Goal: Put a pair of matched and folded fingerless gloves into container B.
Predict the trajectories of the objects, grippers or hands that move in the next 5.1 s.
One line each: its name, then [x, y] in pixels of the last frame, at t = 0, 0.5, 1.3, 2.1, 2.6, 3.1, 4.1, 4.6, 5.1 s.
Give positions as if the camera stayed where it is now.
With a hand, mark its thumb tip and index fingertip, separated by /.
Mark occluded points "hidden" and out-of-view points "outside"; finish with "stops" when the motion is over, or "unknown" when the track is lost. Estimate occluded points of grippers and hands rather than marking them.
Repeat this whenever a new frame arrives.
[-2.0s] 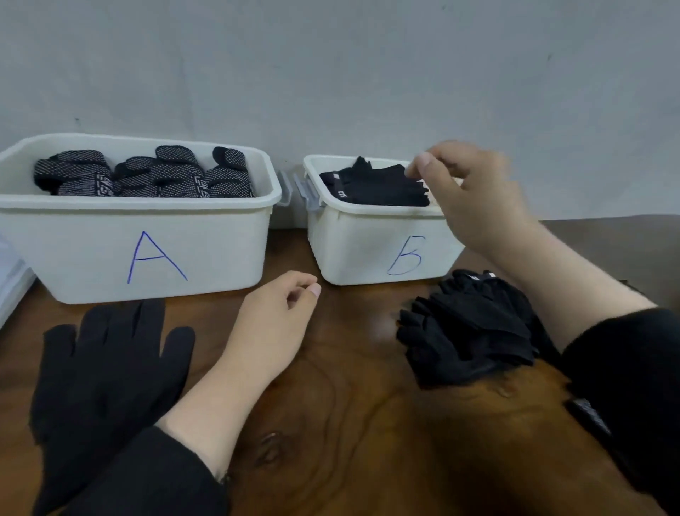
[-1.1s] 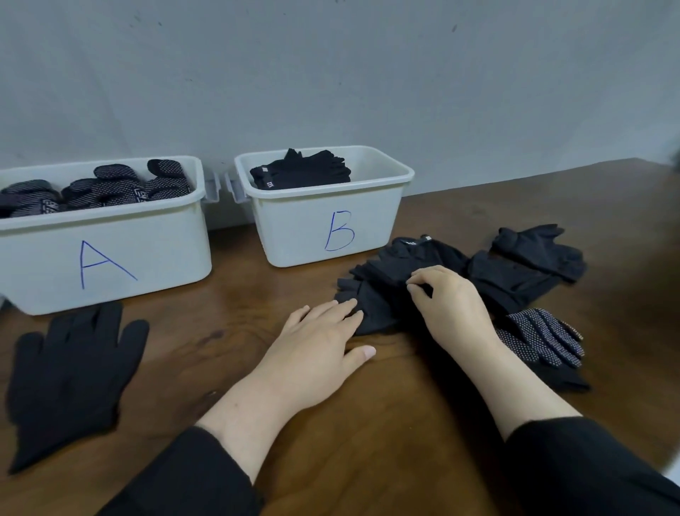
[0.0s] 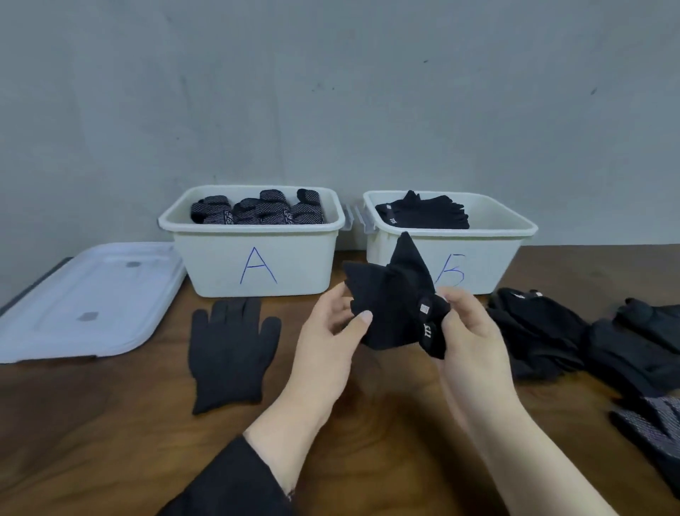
black fingerless glove: [395, 301] [370, 333] [369, 345] [369, 345] [369, 345] [369, 345] [365, 354] [355, 358] [350, 339]
black fingerless glove: [526, 356] [526, 356] [484, 342] [533, 308] [437, 320] [360, 335] [369, 342] [359, 342] [353, 322]
left hand: [365, 311]/[353, 281] [330, 332]/[345, 323] [366, 356]/[372, 338] [370, 362]/[376, 343] [291, 302]/[302, 293] [317, 314]/[327, 309] [339, 318]/[336, 296] [338, 312]/[343, 305] [325, 293]/[329, 287]
right hand: [436, 301]/[420, 301] [381, 367]/[369, 342] [471, 369]/[460, 351] [587, 267]/[566, 263] [471, 282]/[450, 279] [394, 310]/[401, 296] [399, 333]/[389, 293] [385, 325]/[382, 297] [391, 326]/[379, 314]

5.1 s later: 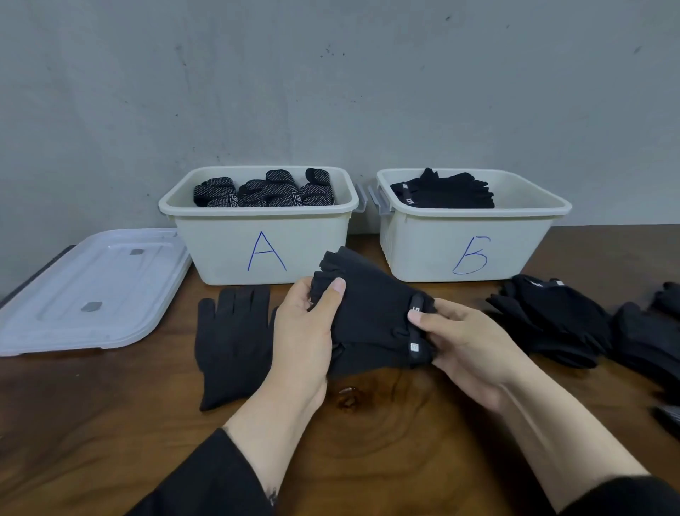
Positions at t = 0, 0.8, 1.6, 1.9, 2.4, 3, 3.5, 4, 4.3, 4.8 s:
black fingerless glove: [368, 330] [470, 123] [444, 194] stops
black fingerless glove: [370, 312] [461, 109] [441, 186] stops
black fingerless glove: [555, 309] [555, 309] [555, 309] [555, 309] [550, 305] [578, 293] [475, 343] [396, 328] [393, 329] [406, 330]
left hand: [339, 281]/[343, 274] [358, 259]/[369, 258] [362, 262]/[373, 263] [375, 266]/[387, 269] [452, 334]/[455, 324] [446, 335]/[451, 322] [471, 315]/[453, 285] [369, 311]/[352, 285] [383, 364]/[385, 342] [403, 375]/[402, 350]
right hand: [411, 316]/[397, 302] [489, 66]/[483, 64] [448, 145]/[445, 158] [526, 175]/[511, 179] [541, 319]/[546, 314] [657, 280]/[636, 272] [486, 287]/[474, 280] [469, 290]/[456, 292] [422, 334]/[412, 334] [465, 313]/[459, 308]

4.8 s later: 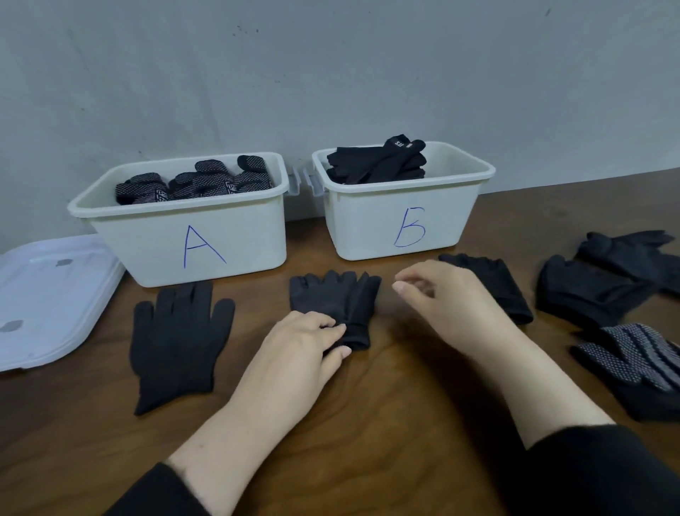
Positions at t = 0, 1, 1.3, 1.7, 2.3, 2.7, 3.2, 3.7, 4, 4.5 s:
black fingerless glove: [336, 305] [306, 324] [306, 324] [306, 324] [327, 323] [318, 304] [318, 313] [365, 269] [367, 269] [336, 305]
black fingerless glove: [492, 285] [391, 244] [332, 278] [334, 300] [337, 311] [332, 296] [329, 318] [357, 276] [352, 267] [335, 293]
left hand: [345, 350]/[344, 327] [302, 291]/[308, 272] [301, 289]/[286, 251] [302, 289]/[298, 262] [324, 318]/[322, 306] [316, 296]/[286, 256] [310, 290]/[283, 236] [342, 288]/[325, 239] [321, 267]/[314, 238] [290, 246]/[312, 265]
right hand: [398, 282]/[394, 278] [425, 233]/[409, 244] [367, 263]/[342, 269] [362, 283]/[355, 290] [351, 293]/[360, 299] [368, 289]/[350, 246] [339, 265]/[333, 264] [377, 233]/[374, 241] [390, 233]/[379, 237] [360, 254]/[348, 265]

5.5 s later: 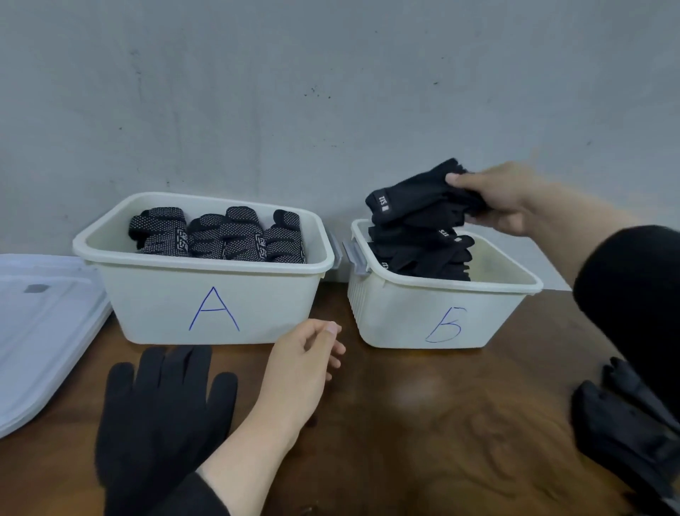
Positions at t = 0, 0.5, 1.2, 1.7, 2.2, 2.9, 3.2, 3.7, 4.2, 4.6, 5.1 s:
black fingerless glove: [425, 207] [405, 259] [423, 249] stops
black fingerless glove: [418, 195] [399, 247] [418, 238] stops
black fingerless glove: [622, 436] [622, 436] [622, 436] [622, 436] [619, 428] [381, 415] [384, 416] [390, 416] stops
black fingerless glove: [641, 392] [641, 392] [641, 392] [641, 392] [641, 392] [641, 392] [641, 392] [641, 392] [670, 402] [552, 368] [500, 411]
left hand: [328, 325]/[344, 329] [329, 325]/[345, 329] [419, 395]/[423, 383] [493, 466]/[495, 442] [501, 471]/[503, 448] [349, 451]/[359, 419] [378, 472]/[382, 426] [443, 469]/[443, 445] [478, 457]/[473, 444] [476, 448]/[474, 435] [374, 469]/[385, 437]
right hand: [443, 182]/[447, 190] [394, 239]/[392, 249] [470, 424]/[453, 412] [541, 464]/[525, 446] [616, 458]/[611, 464] [383, 465]/[371, 425] [413, 457]/[394, 433] [561, 399]/[544, 379] [607, 390]/[624, 378] [530, 385]/[545, 377] [521, 410]/[529, 427]

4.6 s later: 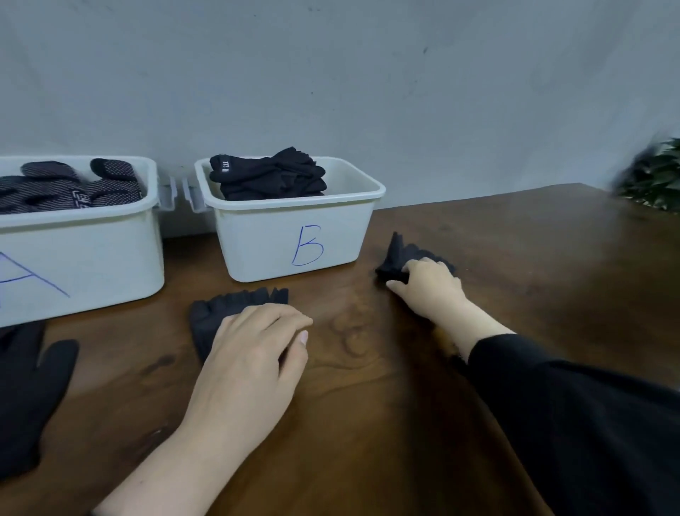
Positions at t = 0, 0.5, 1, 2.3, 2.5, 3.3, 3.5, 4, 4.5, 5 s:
black fingerless glove: [234, 317] [234, 317] [234, 317] [242, 357] [238, 353] [222, 317] [242, 268] [251, 101] [258, 179] [242, 187]
black fingerless glove: [412, 264] [343, 309] [248, 292] [232, 336] [229, 340] [214, 328] [238, 281] [247, 87] [249, 168] [238, 179]
left hand: [299, 334]/[310, 327] [216, 380]/[234, 352] [148, 335]/[167, 308] [214, 342]/[224, 340] [199, 316]/[158, 274] [183, 288]/[182, 285] [174, 276]/[180, 270] [173, 268]/[187, 268] [178, 270]/[190, 268] [181, 268]/[192, 267]
right hand: [390, 281]/[406, 272] [356, 297]/[360, 308] [288, 250]/[273, 229] [267, 325]/[272, 332] [271, 324]/[250, 316] [258, 322]/[255, 305] [281, 258]/[275, 247] [279, 73]/[283, 74] [250, 153]/[260, 150] [242, 193]/[243, 182]

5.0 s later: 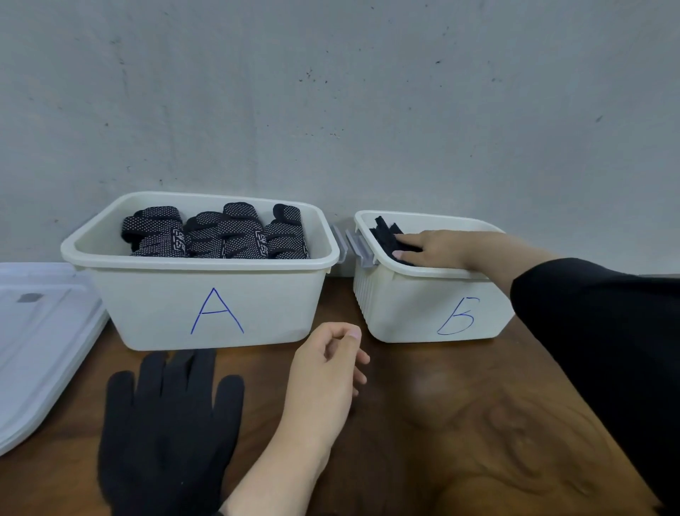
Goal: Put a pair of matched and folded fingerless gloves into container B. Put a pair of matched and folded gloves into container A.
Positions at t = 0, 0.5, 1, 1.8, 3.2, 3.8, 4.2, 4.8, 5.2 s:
black fingerless glove: [397, 245] [429, 243] [429, 243] [429, 243] [429, 243] [429, 243] [429, 243] [429, 243] hidden
black fingerless glove: [395, 236] [424, 233] stops
black knit glove with dotted palm: outside outside outside [446, 513] [382, 350] outside outside outside outside
black knit full-finger glove: [170, 431] [170, 431] [170, 431] [170, 431] [170, 431] [178, 427] [181, 418] [341, 416] [414, 369]
left hand: [352, 327]/[364, 329] [350, 327]/[364, 330] [481, 436]/[472, 420] [375, 465]/[380, 457] [225, 421]/[243, 413] outside/[191, 492] [178, 490]/[180, 490] [239, 490]/[287, 438] [222, 460]/[258, 436]
right hand: [395, 249]/[390, 236] [415, 209]/[413, 201] [651, 349]/[642, 351] [402, 446]/[394, 387] [430, 254]/[417, 258] outside outside [386, 418]/[352, 407] [431, 317]/[424, 325]

